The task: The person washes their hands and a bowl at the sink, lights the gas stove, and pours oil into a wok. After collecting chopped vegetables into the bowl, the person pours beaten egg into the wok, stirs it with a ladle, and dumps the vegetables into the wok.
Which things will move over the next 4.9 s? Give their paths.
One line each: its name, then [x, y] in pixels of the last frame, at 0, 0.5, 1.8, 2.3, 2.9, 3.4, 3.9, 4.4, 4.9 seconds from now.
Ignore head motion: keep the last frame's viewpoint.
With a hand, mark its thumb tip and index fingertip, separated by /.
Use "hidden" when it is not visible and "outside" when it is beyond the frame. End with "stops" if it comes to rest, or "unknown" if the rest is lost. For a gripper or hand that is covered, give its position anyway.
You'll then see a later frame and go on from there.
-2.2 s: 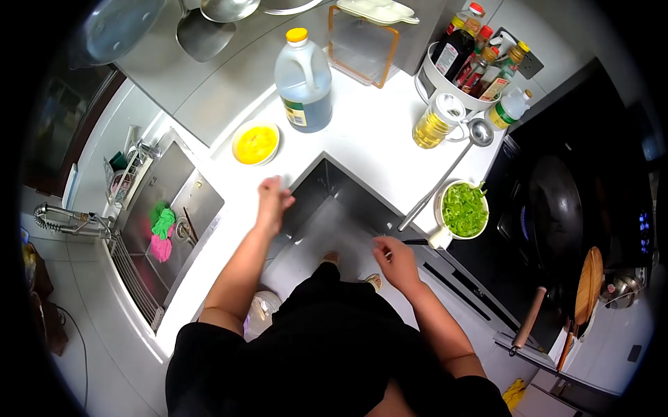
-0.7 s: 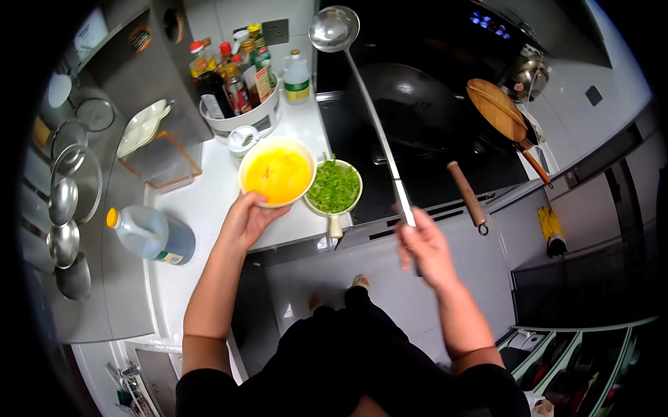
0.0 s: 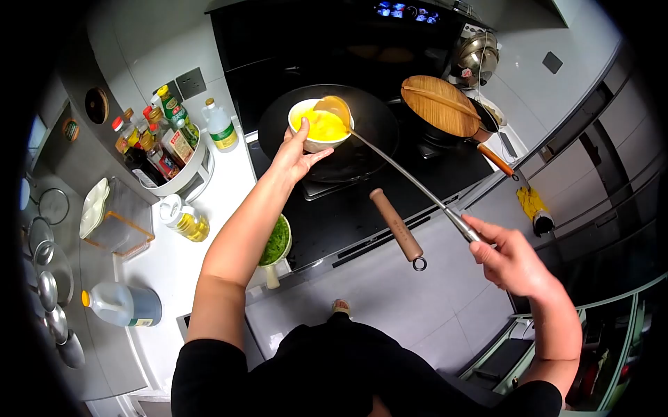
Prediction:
small white bowl of beaten egg: [319, 124] [325, 118] [303, 113] [292, 111] [290, 112] [287, 114] [257, 113] [229, 159] [254, 159]
long-handled steel ladle: [399, 169] [411, 130] [412, 129] [407, 155] [397, 152] [408, 161] [416, 180] [390, 227] [403, 249]
left hand: [305, 118]/[305, 121] [309, 109]/[310, 113] [289, 105]/[290, 110] [278, 104]/[280, 108] [275, 105]/[279, 111] [268, 108]/[279, 119] [229, 105]/[249, 115] [199, 156]/[224, 161] [228, 152]/[246, 157]
right hand: [474, 247]/[466, 220] [485, 208]/[475, 188] [481, 163]/[459, 160] [448, 179]/[437, 176] [446, 211]/[442, 185] [457, 197]/[445, 192] [474, 220]/[457, 213] [427, 286]/[431, 259] [462, 295]/[448, 268]

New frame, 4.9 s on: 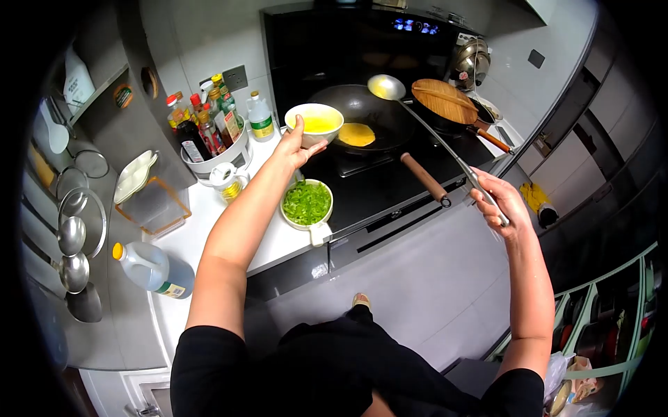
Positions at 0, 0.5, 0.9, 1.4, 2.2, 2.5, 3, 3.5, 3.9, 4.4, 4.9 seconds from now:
small white bowl of beaten egg: [314, 124] [349, 111] [358, 110] [347, 106] [334, 96] [335, 94] [333, 96] [312, 114] [275, 147] [216, 242] [206, 245]
long-handled steel ladle: [441, 142] [430, 135] [438, 140] [446, 116] [420, 124] [428, 129] [431, 142] [388, 139] [379, 138] stops
left hand: [298, 114]/[303, 126] [338, 98]/[335, 108] [350, 100]/[345, 104] [336, 97]/[332, 103] [322, 82]/[326, 98] [323, 80]/[325, 96] [317, 88]/[323, 104] [292, 108]/[302, 117] [259, 150]/[269, 155] [209, 253]/[213, 249] [200, 254]/[203, 251]
right hand: [483, 176]/[469, 168] [479, 186]/[473, 163] [484, 158]/[468, 157] [494, 131]/[477, 131] [450, 153]/[447, 146] [465, 171]/[459, 151] [475, 181]/[463, 163] [433, 168]/[422, 155] [418, 161]/[411, 151] [402, 156]/[403, 153] [400, 157]/[404, 152]

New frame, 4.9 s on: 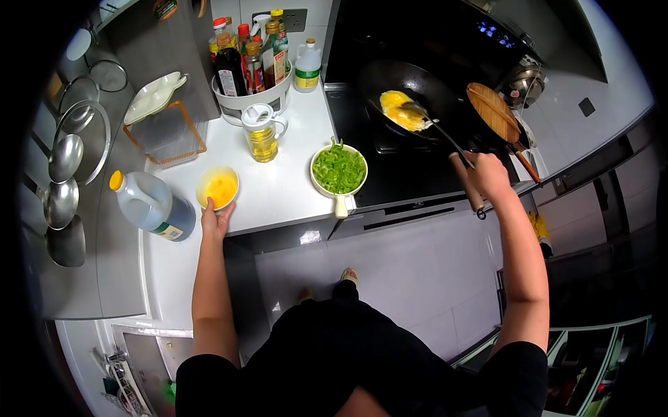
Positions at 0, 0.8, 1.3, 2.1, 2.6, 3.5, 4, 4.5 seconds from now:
long-handled steel ladle: [443, 132] [478, 147] [452, 113] [475, 123] [466, 122] [459, 138] [461, 131] [452, 122]
left hand: [209, 197]/[211, 194] [251, 237]/[253, 238] [275, 222]/[275, 223] [285, 221]/[283, 221] [290, 216]/[288, 218] [291, 225]/[290, 227] [290, 229]/[289, 230] [301, 222]/[298, 224]
right hand: [464, 160]/[466, 155] [525, 195]/[517, 176] [480, 154]/[476, 139] [512, 165]/[503, 149] [503, 164]/[498, 146] [501, 179]/[495, 163] [500, 165]/[491, 151] [490, 159]/[480, 144]

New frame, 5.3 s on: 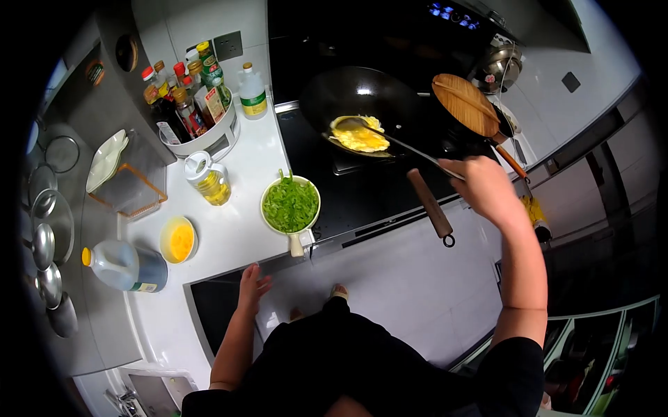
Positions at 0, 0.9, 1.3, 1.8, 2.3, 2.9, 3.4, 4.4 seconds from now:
long-handled steel ladle: [403, 145] [425, 140] [395, 133] [395, 131] [397, 133] [410, 129] [441, 153] [397, 128]
left hand: [255, 266]/[256, 265] [248, 273]/[250, 271] [253, 265]/[255, 263] [254, 267]/[255, 265] [261, 263]/[261, 261] [264, 261]/[266, 259] [290, 250]/[293, 248] [268, 269]/[269, 267]
right hand: [460, 181]/[446, 162] [487, 178]/[475, 157] [456, 172]/[438, 154] [462, 168]/[441, 148] [466, 169]/[445, 152] [476, 161]/[457, 146] [518, 186]/[498, 171] [444, 162]/[443, 148]

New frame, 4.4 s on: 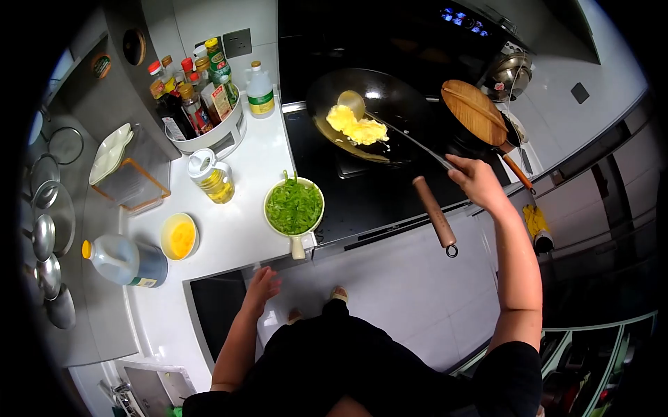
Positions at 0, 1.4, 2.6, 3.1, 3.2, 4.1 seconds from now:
long-handled steel ladle: [405, 134] [435, 169] [432, 150] [418, 141] [420, 135] [471, 152]
cream handled bowl of chopped green vegetables: [293, 207] [293, 207] [293, 207] [289, 203] [285, 197] [362, 93]
left hand: [269, 271]/[269, 268] [262, 267]/[263, 264] [293, 245]/[296, 245] [298, 241]/[293, 246] [290, 238]/[285, 243] [347, 109]/[337, 106]
right hand: [452, 171]/[451, 157] [509, 218]/[502, 188] [476, 201]/[473, 180] [473, 185]/[466, 166] [475, 184]/[468, 164] [525, 212]/[515, 189]

